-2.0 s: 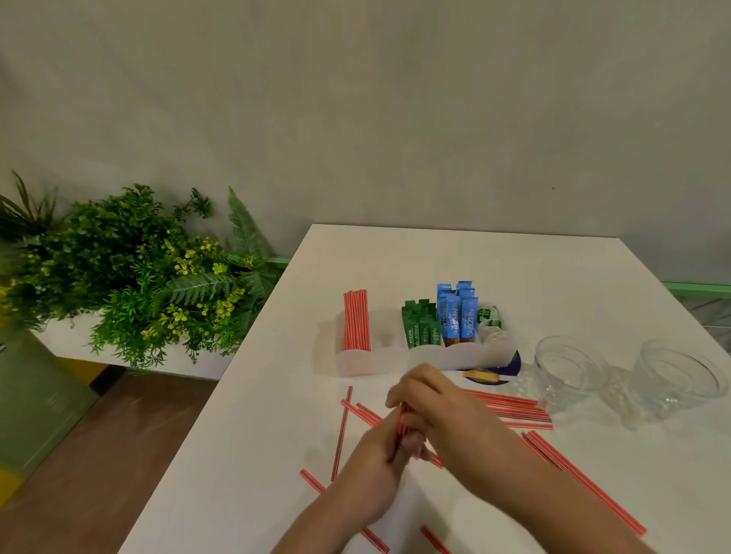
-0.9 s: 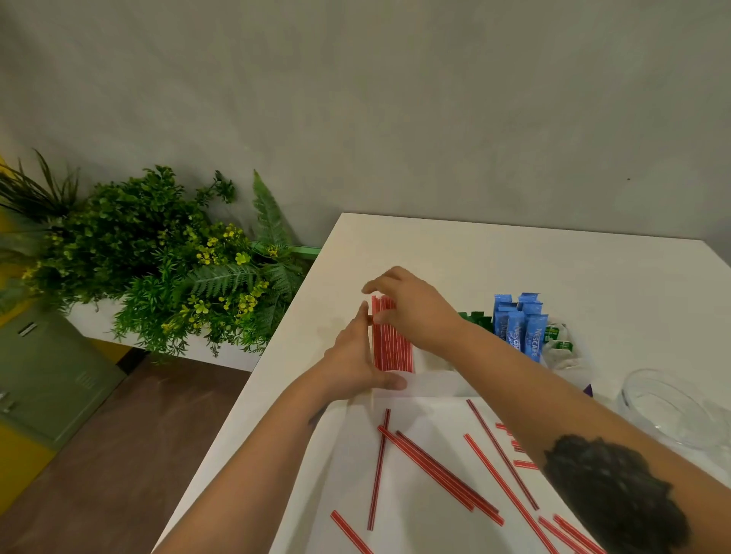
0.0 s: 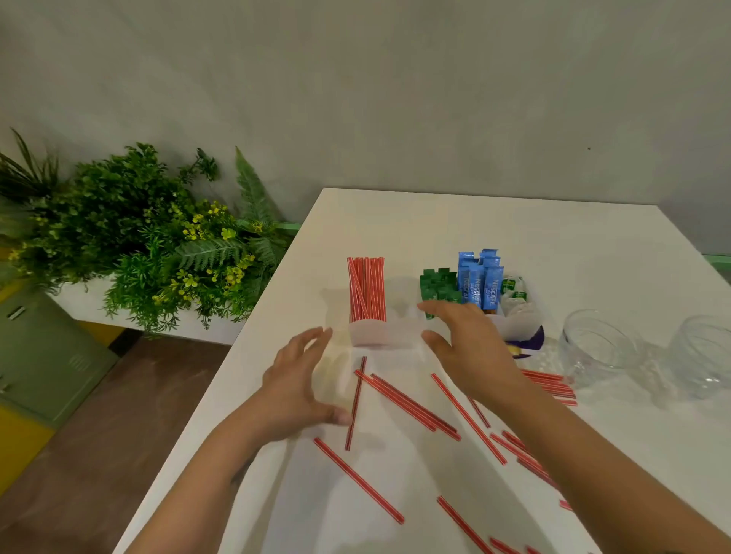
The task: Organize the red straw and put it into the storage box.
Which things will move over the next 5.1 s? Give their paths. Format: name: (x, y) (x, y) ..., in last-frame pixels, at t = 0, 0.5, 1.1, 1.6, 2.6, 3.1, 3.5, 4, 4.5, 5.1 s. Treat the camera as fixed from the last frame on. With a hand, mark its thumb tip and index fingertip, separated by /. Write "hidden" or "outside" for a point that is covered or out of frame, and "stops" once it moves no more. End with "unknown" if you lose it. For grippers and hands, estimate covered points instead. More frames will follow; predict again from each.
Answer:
bunch of red straws: (408, 404) (408, 404) (410, 422) (426, 425) (441, 366) (422, 352) (425, 368) (385, 262) (368, 287) (367, 290)
left hand: (354, 416)/(330, 321) (364, 461)/(366, 407) (415, 420)/(412, 386) (414, 405)/(411, 395) (425, 368)/(431, 381) (441, 362)/(437, 362) (422, 385)/(436, 386) (383, 272)/(390, 264) (347, 281)/(335, 252) (368, 274)/(361, 243)
right hand: (422, 327)/(417, 297) (433, 406)/(453, 362) (423, 413)/(403, 377) (456, 397)/(456, 359) (454, 330)/(455, 315) (415, 307)/(398, 269) (422, 351)/(398, 317) (389, 233)/(380, 234) (368, 271)/(362, 256) (377, 271)/(370, 238)

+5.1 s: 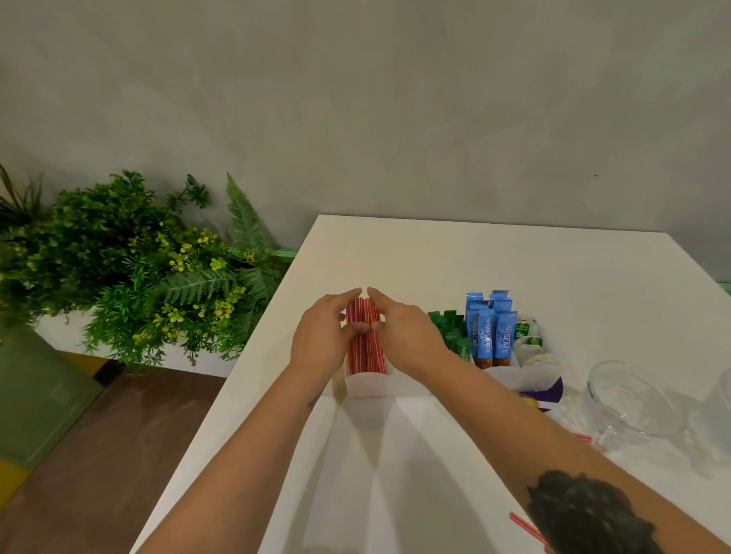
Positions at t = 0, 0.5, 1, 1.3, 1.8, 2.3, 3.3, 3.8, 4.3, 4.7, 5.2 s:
bunch of red straws: (596, 503) (596, 503) (596, 503) (639, 517) (570, 505) (568, 499) (486, 486) (382, 310) (361, 333) (365, 340) (375, 350)
left hand: (367, 318)/(359, 283) (389, 358)/(394, 336) (535, 467)/(538, 413) (526, 453)/(531, 421) (496, 460)/(497, 438) (498, 470)/(504, 468) unknown
right hand: (376, 316)/(369, 278) (458, 345)/(441, 314) (582, 461)/(565, 445) (614, 487)/(599, 467) (590, 490)/(577, 463) (532, 455)/(561, 390) (462, 449)/(436, 424) (384, 286)/(372, 286) (361, 324)/(349, 294) (375, 322)/(353, 287) (501, 424)/(482, 384)

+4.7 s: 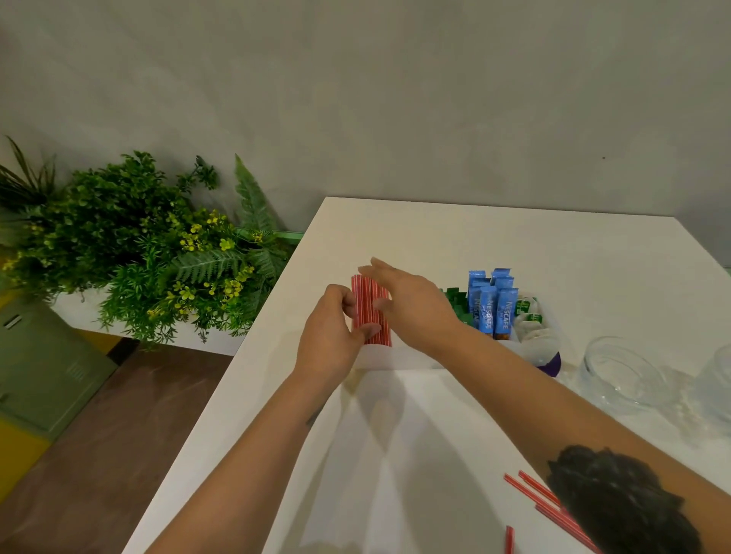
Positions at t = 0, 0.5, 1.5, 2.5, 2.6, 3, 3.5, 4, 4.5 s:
bunch of red straws: (548, 505) (548, 505) (557, 504) (556, 494) (552, 486) (556, 441) (471, 415) (460, 438) (392, 289)
left hand: (377, 323)/(355, 304) (449, 497)/(462, 460) (597, 550)/(595, 493) (548, 475)/(550, 467) (544, 472)/(548, 462) (556, 471)/(558, 489) (469, 427)/(480, 434) (451, 434)/(471, 465) (396, 294)/(399, 292)
right hand: (379, 296)/(359, 262) (497, 388)/(480, 352) (620, 548)/(600, 484) (610, 535)/(605, 481) (614, 530)/(609, 480) (635, 452)/(646, 429) (497, 408)/(471, 373) (488, 443)/(448, 416) (404, 267)/(388, 269)

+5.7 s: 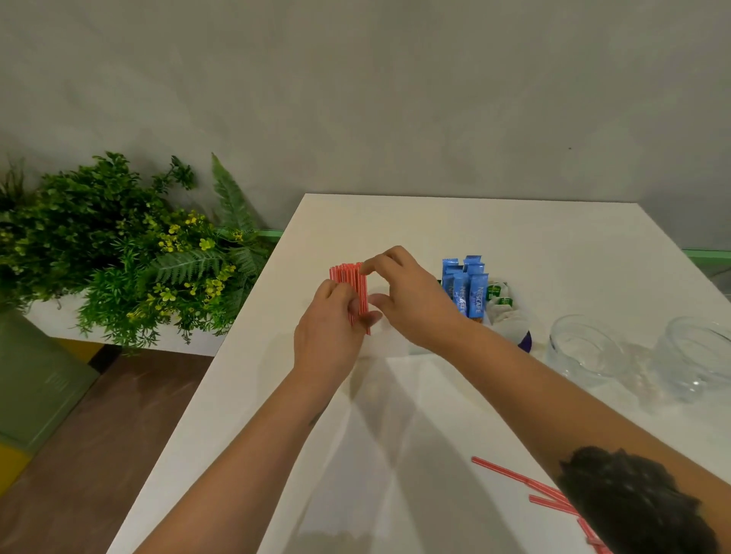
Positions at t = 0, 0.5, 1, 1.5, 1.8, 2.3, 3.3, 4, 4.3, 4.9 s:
bunch of red straws: (354, 292) (366, 307) hidden hidden hidden hidden hidden hidden hidden hidden
bunch of red straws: (548, 497) (548, 497) (550, 502) (546, 493) (553, 492) (557, 504) (560, 395) (515, 440) (507, 414) (375, 280)
left hand: (373, 306)/(352, 312) (495, 420)/(497, 409) (549, 483)/(555, 461) outside/(609, 508) (601, 527)/(590, 502) (588, 518)/(587, 502) (605, 451)/(605, 480) (543, 457)/(569, 476) (520, 439)/(541, 461) (380, 294)/(381, 296)
right hand: (371, 291)/(360, 268) (523, 393)/(513, 363) outside/(625, 503) outside/(606, 506) (616, 537)/(602, 491) (623, 522)/(614, 512) (630, 399)/(626, 345) (558, 436)/(517, 405) (538, 410)/(510, 391) (383, 250)/(372, 254)

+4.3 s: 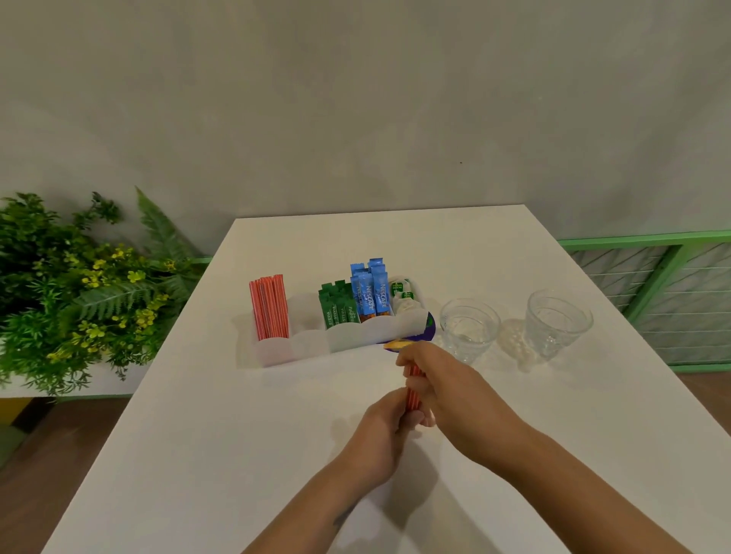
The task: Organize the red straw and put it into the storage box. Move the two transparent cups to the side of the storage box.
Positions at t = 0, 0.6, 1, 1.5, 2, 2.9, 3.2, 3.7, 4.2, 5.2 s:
translucent white storage box: (342, 329) (342, 329) (342, 329) (342, 329) (342, 329) (342, 329) (339, 329) (339, 332) (340, 342) (356, 340)
bunch of red straws: (413, 391) (283, 285) (270, 310) (269, 307) (272, 307) hidden hidden hidden hidden hidden
left hand: (413, 406)/(427, 419) (290, 299)/(289, 300) (280, 327)/(266, 307) (285, 325)/(253, 300) (255, 313)/(244, 305) (269, 281)/(236, 260) (248, 288)/(274, 299) (249, 277)/(279, 292) (251, 288)/(274, 297) (458, 354)/(469, 357)
right hand: (407, 373)/(390, 362) (282, 259)/(272, 263) (270, 291)/(263, 295) (276, 300)/(259, 274) (374, 246)/(368, 240) (405, 267)/(416, 256) (398, 260)/(414, 284) (407, 263)/(433, 300) (414, 269)/(439, 304) (539, 333)/(540, 343)

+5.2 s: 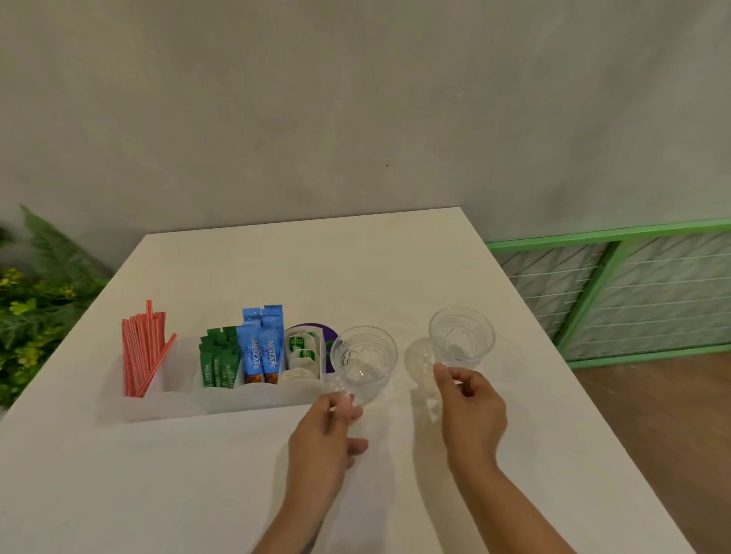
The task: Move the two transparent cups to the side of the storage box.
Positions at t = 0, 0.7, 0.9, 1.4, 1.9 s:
transparent glass cup: (459, 339) (434, 352) stops
left hand: (345, 395)/(357, 398) (371, 394)/(385, 393) (368, 392)/(382, 391) (372, 392)/(385, 390) (370, 394)/(369, 391)
right hand: (439, 363)/(441, 374) (444, 381)/(430, 402) (441, 379)/(427, 400) (443, 377)/(429, 398) (442, 377)/(435, 385)

